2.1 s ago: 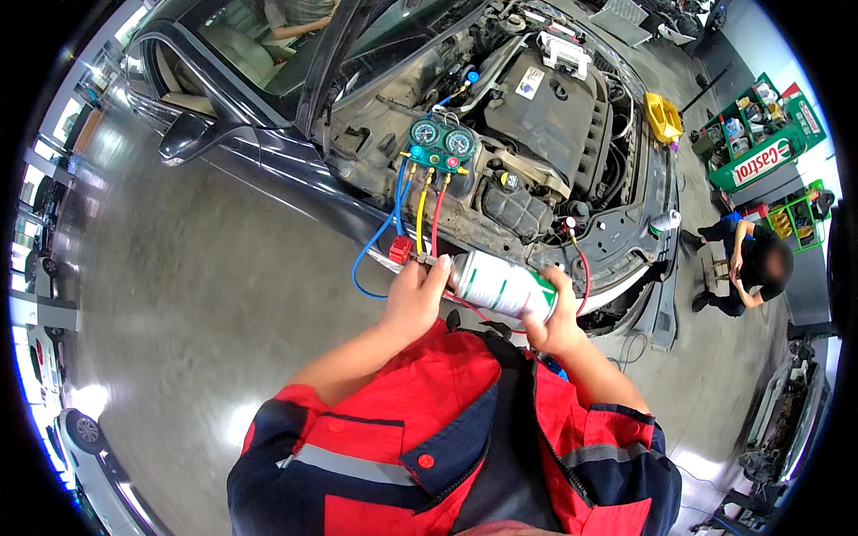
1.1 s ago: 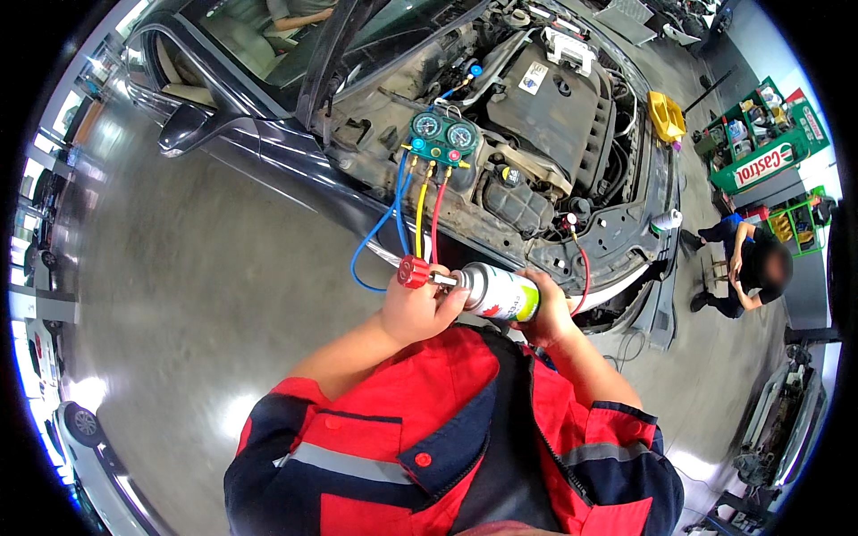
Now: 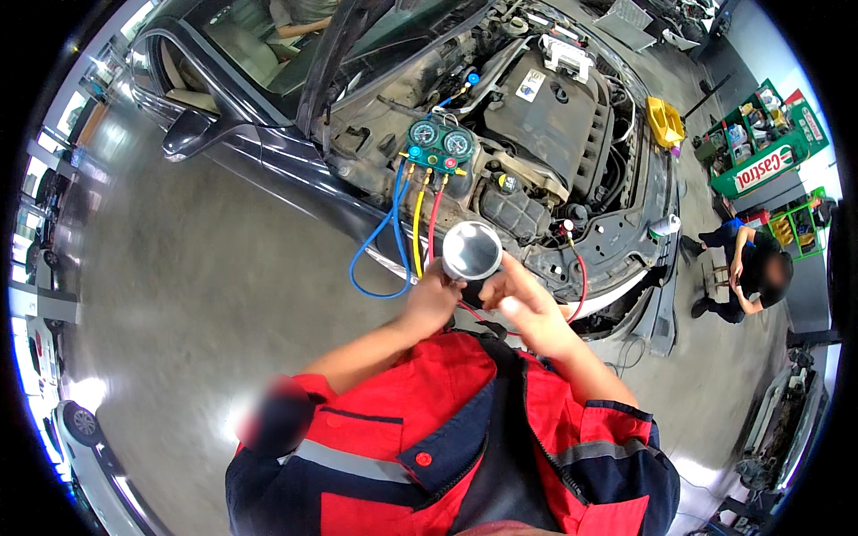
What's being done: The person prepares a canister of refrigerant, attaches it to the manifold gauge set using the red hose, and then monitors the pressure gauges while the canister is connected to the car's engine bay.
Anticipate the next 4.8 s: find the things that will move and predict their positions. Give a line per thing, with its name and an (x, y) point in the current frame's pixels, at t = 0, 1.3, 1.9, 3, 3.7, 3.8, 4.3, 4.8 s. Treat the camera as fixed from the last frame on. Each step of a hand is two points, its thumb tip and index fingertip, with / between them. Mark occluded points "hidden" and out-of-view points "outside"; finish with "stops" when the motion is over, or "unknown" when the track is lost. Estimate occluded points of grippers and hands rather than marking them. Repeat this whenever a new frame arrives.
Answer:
white and green refrigerant canister: (472, 255) (379, 243) (403, 245) (410, 237) (414, 242) (415, 238) (402, 233) (401, 238)
can tap valve with red knob: hidden (477, 289) (504, 292) (506, 289) (496, 286) (500, 297) (490, 296) (491, 300)
left hand: (460, 278)/(460, 276) (409, 276)/(446, 269) (439, 282)/(473, 280) (436, 268)/(478, 272) (447, 278)/(470, 272) (446, 276)/(469, 275) (429, 266)/(457, 269) (434, 274)/(457, 271)
right hand: (501, 306)/(493, 253) (476, 302)/(480, 278) (495, 304)/(500, 276) (499, 304)/(506, 274) (502, 285)/(495, 292) (509, 276)/(493, 302) (479, 313)/(486, 286) (500, 290)/(479, 300)

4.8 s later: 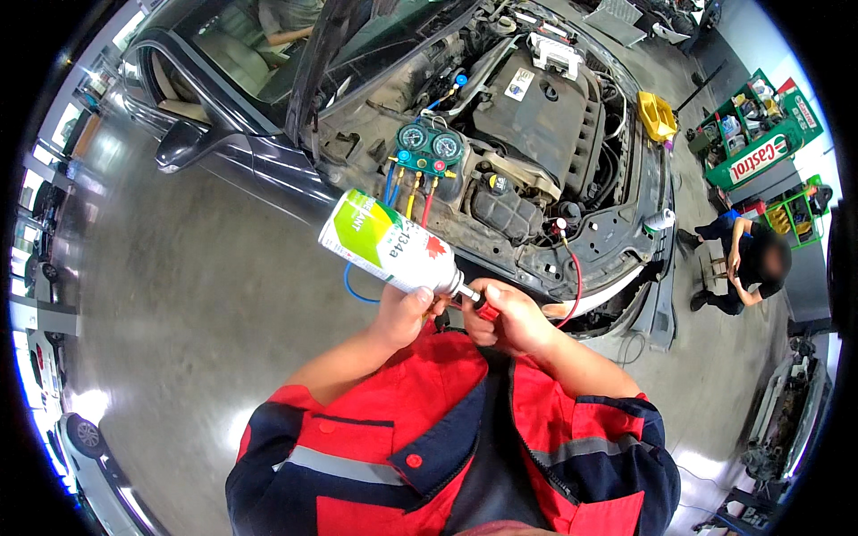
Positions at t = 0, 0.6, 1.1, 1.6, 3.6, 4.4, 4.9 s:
white and green refrigerant canister: (387, 244) (387, 237) (379, 237) (376, 238) (363, 243) stops
can tap valve with red knob: (480, 303) (480, 298) (472, 291) (470, 303) (463, 293) (468, 288) (463, 286)
left hand: (421, 279)/(445, 274) (413, 279)/(451, 262) (408, 276)/(440, 254) (397, 283)/(437, 260) (388, 279)/(427, 258) stops
right hand: (488, 292)/(469, 303) (492, 282)/(477, 309) (462, 306)/(468, 290) (482, 299)/(460, 310) (465, 295)/(461, 280) (470, 299)/(458, 291) (462, 295)/(454, 283)

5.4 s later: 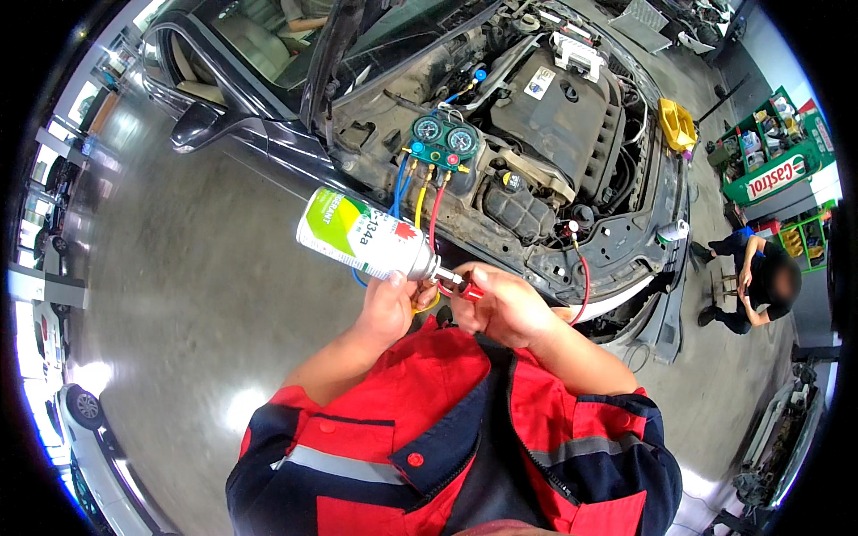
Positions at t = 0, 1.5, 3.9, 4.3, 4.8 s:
white and green refrigerant canister: (365, 237) (374, 240) (382, 243) (385, 243) (398, 243)
can tap valve with red knob: (464, 285) (470, 291) (486, 297) (484, 292) (499, 293)
left hand: (386, 270)/(427, 249) (398, 278)/(433, 256) (403, 281)/(440, 257) (407, 279)/(443, 255) (425, 281)/(453, 257)
right hand: (461, 290)/(452, 284) (463, 308)/(463, 280) (486, 305)/(474, 283) (496, 292)/(473, 282) (485, 314)/(479, 302)

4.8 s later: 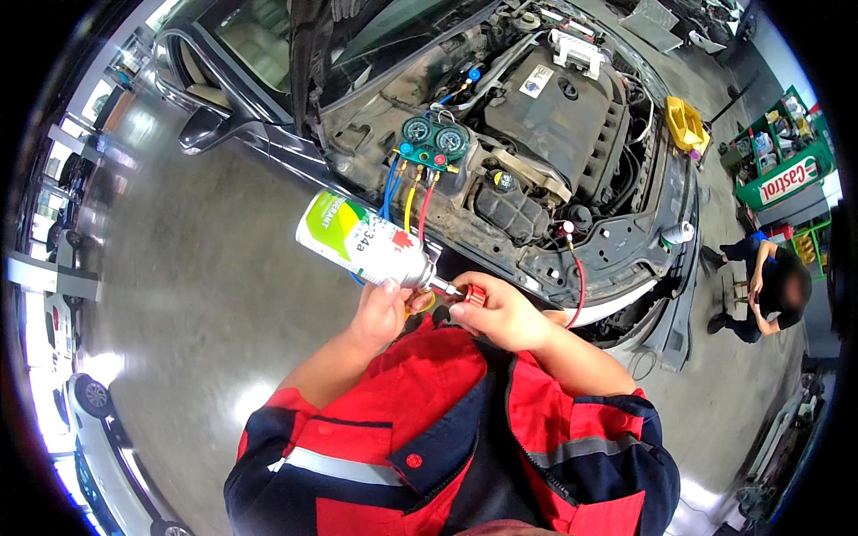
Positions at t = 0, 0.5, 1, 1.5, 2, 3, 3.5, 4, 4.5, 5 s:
white and green refrigerant canister: (363, 243) (383, 266) (327, 258) (313, 262) (324, 256) (321, 259) (320, 258) (328, 256) (333, 258) (333, 262)
can tap valve with red knob: (465, 293) (435, 301) hidden hidden hidden hidden hidden hidden hidden hidden
left hand: (384, 279)/(422, 257) (423, 309)/(420, 276) (340, 284)/(339, 272) (319, 288)/(321, 272) (330, 283)/(331, 262) (329, 285)/(328, 263) (329, 282)/(329, 266) (339, 281)/(333, 257) (346, 281)/(334, 259) (347, 282)/(336, 267)
right hand: (450, 315)/(448, 302) (434, 313)/(427, 300) (428, 179)/(426, 191) (440, 173)/(432, 186) (445, 172)/(438, 185) (443, 169)/(430, 187) (423, 182)/(442, 194) (402, 154)/(430, 165) (407, 157)/(433, 162) (410, 160)/(433, 157)

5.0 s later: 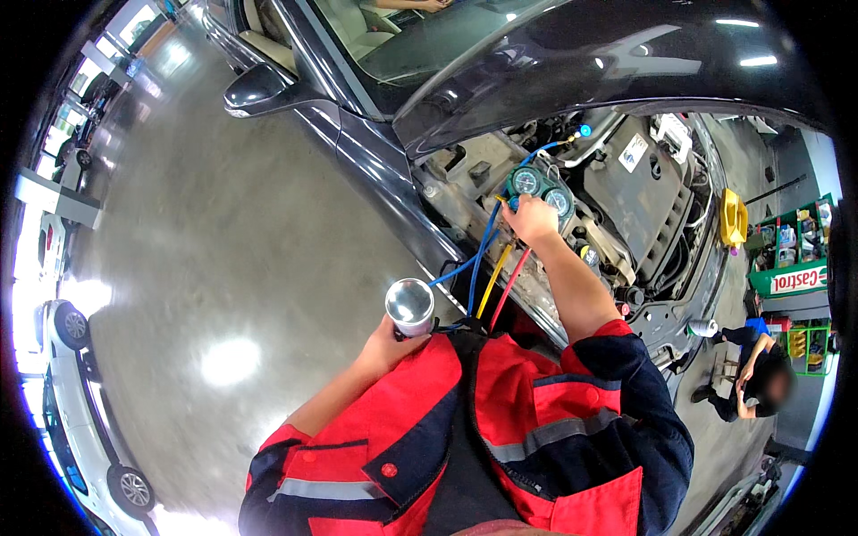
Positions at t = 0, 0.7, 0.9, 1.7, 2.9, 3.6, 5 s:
right hand: (505, 206)/(526, 208) (504, 207)/(524, 207) (505, 208)/(525, 207) (505, 209)/(525, 206) (507, 211)/(518, 195) (510, 212)/(513, 194) (514, 214)/(506, 197)

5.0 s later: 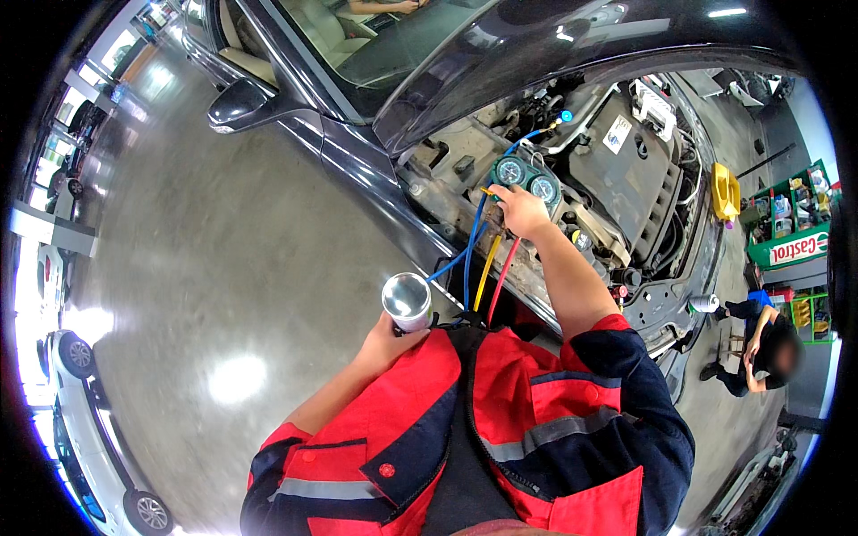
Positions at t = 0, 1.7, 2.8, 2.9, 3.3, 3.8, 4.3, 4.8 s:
white and green refrigerant canister: (406, 301) (452, 293) (437, 290) (436, 291) (441, 289) (447, 261) (551, 275) (651, 218)
left hand: (424, 332)/(408, 308) (455, 328)/(441, 294) (440, 325)/(429, 294) (439, 325)/(428, 294) (445, 327)/(432, 294) (446, 300)/(443, 270) (512, 269)/(526, 245) (557, 210)/(555, 195)
right hand: (502, 205)/(493, 188) (509, 325)/(518, 322) (515, 312)/(521, 304) (515, 313)/(521, 303) (513, 313)/(523, 303) (479, 308)/(494, 291) (508, 265)/(512, 251) (630, 200)/(632, 202)

